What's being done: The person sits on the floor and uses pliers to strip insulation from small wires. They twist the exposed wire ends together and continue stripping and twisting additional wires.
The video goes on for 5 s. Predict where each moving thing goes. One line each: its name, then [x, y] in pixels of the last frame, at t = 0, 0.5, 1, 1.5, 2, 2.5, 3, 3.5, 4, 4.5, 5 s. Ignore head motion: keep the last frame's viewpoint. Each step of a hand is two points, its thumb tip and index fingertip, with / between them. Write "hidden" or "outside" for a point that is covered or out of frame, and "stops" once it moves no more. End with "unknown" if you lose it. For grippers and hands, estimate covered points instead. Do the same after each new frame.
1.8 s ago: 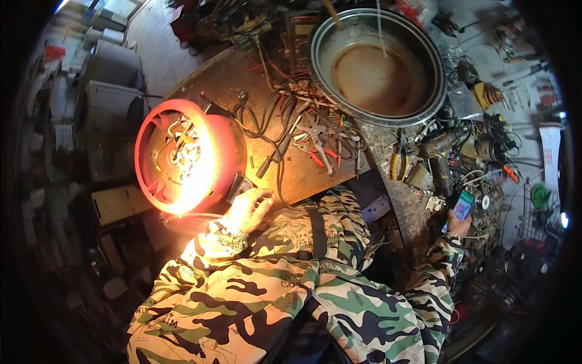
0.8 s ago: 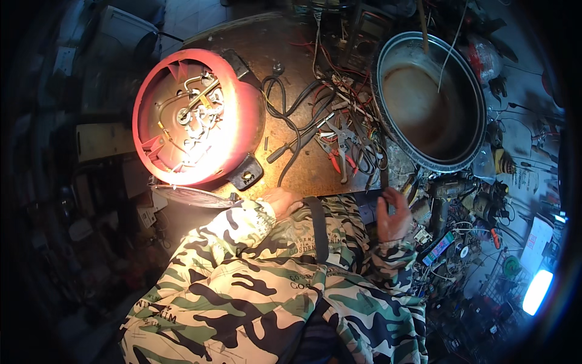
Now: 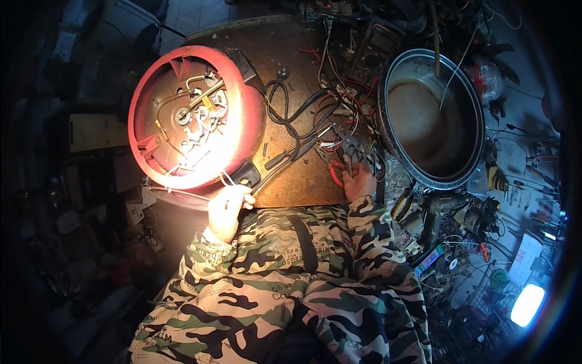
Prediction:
black power cord with plug: [297, 141] [297, 141] [290, 138] [287, 126] [289, 124] [286, 127] [283, 129] [284, 129] [288, 127] [292, 124] [288, 128]
metal wire stripper pliers: [350, 152] hidden hidden hidden hidden hidden hidden hidden [341, 162] hidden hidden
short thick white insulating sleeve: hidden hidden [322, 140] [314, 153] [297, 163] [290, 173] [287, 175] [280, 171] [274, 168] [290, 157] [298, 164]
left hand: [239, 193]/[248, 191] [261, 196]/[266, 194] [254, 180]/[268, 177] [277, 184]/[283, 159] [284, 175]/[280, 168] [283, 179]/[282, 171] [289, 176]/[288, 174] [291, 183]/[297, 173] [274, 172]/[280, 171] [288, 163]/[293, 155] [289, 171]/[293, 165]
right hand: [342, 172]/[352, 169] [328, 152]/[324, 144] [322, 145]/[323, 130] [313, 155]/[305, 146] [305, 162]/[301, 146] [299, 174]/[295, 160] [300, 180]/[298, 167] [299, 180]/[298, 170] [369, 158]/[366, 150] [333, 149]/[330, 145] [305, 172]/[302, 156]

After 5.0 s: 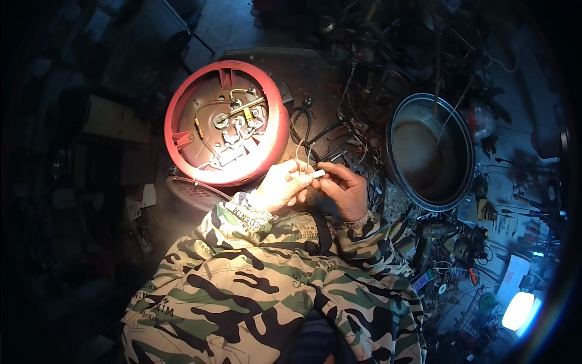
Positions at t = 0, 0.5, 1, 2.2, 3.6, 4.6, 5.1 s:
black power cord with plug: [308, 146] [309, 144] [310, 145] [308, 145] [298, 149] [316, 142] [324, 142]
short thick white insulating sleeve: [317, 174] [340, 172] [340, 168] [350, 178] [348, 184] [333, 189] [338, 179]
left hand: [311, 177]/[312, 175] [305, 172]/[311, 185] [312, 183]/[314, 196] [313, 201]/[324, 177] [316, 198]/[317, 188] [327, 197]/[330, 180] [342, 185]/[342, 184]
right hand: [322, 181]/[321, 168] [354, 162]/[344, 165] [353, 156]/[343, 162] [339, 181]/[338, 178] [337, 184]/[336, 183] [344, 179]/[340, 179] [348, 170]/[343, 175]

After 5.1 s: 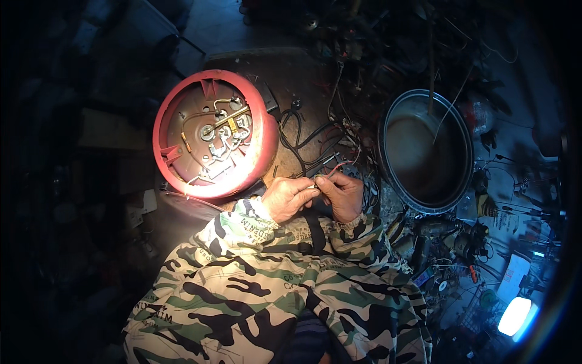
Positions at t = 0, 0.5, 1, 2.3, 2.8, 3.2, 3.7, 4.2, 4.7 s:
black power cord with plug: [296, 149] [299, 149] [299, 149] [303, 157] [302, 160] [303, 159] [305, 161] [309, 163] [310, 163]
left hand: [315, 193]/[317, 190] [311, 193]/[311, 185] [309, 187]/[306, 181] [299, 217]/[298, 217] [299, 209]/[302, 211] [302, 212]/[301, 213] [307, 215]/[302, 216] [309, 215]/[308, 217] [301, 209]/[303, 214]
right hand: [320, 178]/[316, 183] [329, 171]/[324, 178] [307, 191]/[308, 188] [314, 218]/[313, 212] [321, 202]/[315, 198] [311, 211]/[309, 203] [315, 215]/[314, 208] [316, 218]/[321, 205] [338, 187]/[357, 182]

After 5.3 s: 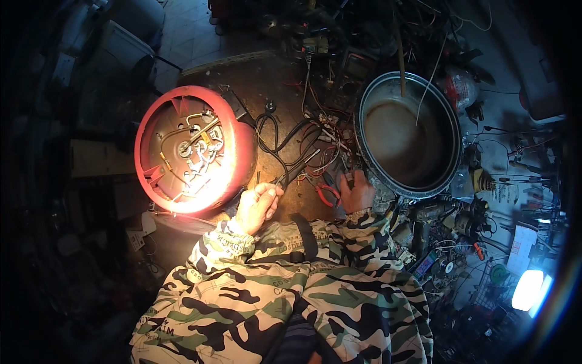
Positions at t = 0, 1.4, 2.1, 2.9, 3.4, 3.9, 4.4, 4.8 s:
metal wire stripper pliers: [345, 173] hidden hidden [322, 190] [320, 191] [312, 200] [314, 193] [304, 196]
long thin white sleeving: hidden hidden hidden [299, 176] [285, 167] [290, 168] [296, 170] [301, 169]
left hand: [273, 190]/[280, 195] [263, 182]/[270, 180] [273, 186]/[279, 187] [286, 191]/[287, 189] [280, 187]/[284, 181] [286, 189]/[282, 184] [284, 189]/[277, 180] [284, 190]/[281, 186]
right hand: [340, 177]/[349, 173] [322, 201]/[332, 186] [338, 166]/[336, 160] [317, 189]/[321, 167] [329, 205]/[336, 182] [317, 220]/[314, 203] [319, 213]/[317, 201] [309, 217]/[306, 202]

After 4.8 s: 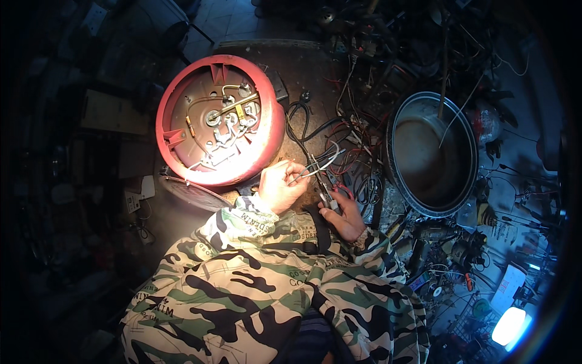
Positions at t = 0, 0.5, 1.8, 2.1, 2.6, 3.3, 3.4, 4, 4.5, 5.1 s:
metal wire stripper pliers: [325, 189] [324, 188] [343, 188] [342, 177] hidden hidden hidden hidden hidden hidden
long thin white sleeving: [330, 161] [331, 166] [314, 145] [302, 141] stops
short thin white sleeve piece: hidden hidden hidden [322, 163] [338, 163] [335, 167] [335, 167] [331, 171] stops
left hand: [307, 179]/[304, 174] [307, 181]/[305, 176] [307, 158]/[305, 158] [316, 166]/[317, 166] [317, 169]/[322, 170] [318, 173]/[322, 170] [318, 174]/[322, 171] [314, 174]/[320, 162] [317, 175]/[323, 163] [316, 173]/[326, 162]
right hand: [323, 210]/[323, 195] [324, 209]/[320, 195] [337, 201]/[346, 190] [334, 185]/[345, 169] [342, 166]/[337, 159] [340, 168]/[337, 163] [340, 168]/[336, 164] [338, 171]/[335, 167] stops

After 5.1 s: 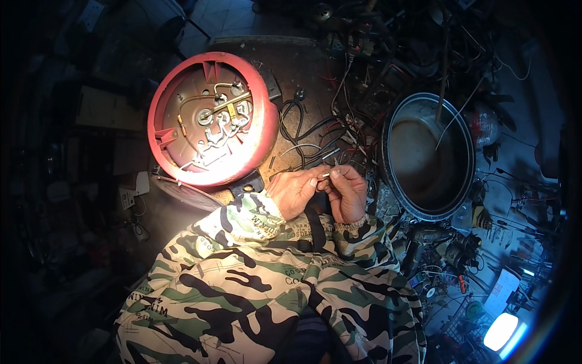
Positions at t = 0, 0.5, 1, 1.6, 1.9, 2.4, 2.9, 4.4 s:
left hand: [316, 178]/[325, 166] [314, 175]/[321, 165] [314, 175]/[321, 165] [313, 175]/[319, 166] [312, 175]/[322, 166] [315, 177]/[323, 170] [312, 184]/[311, 180] [314, 182]/[312, 178]

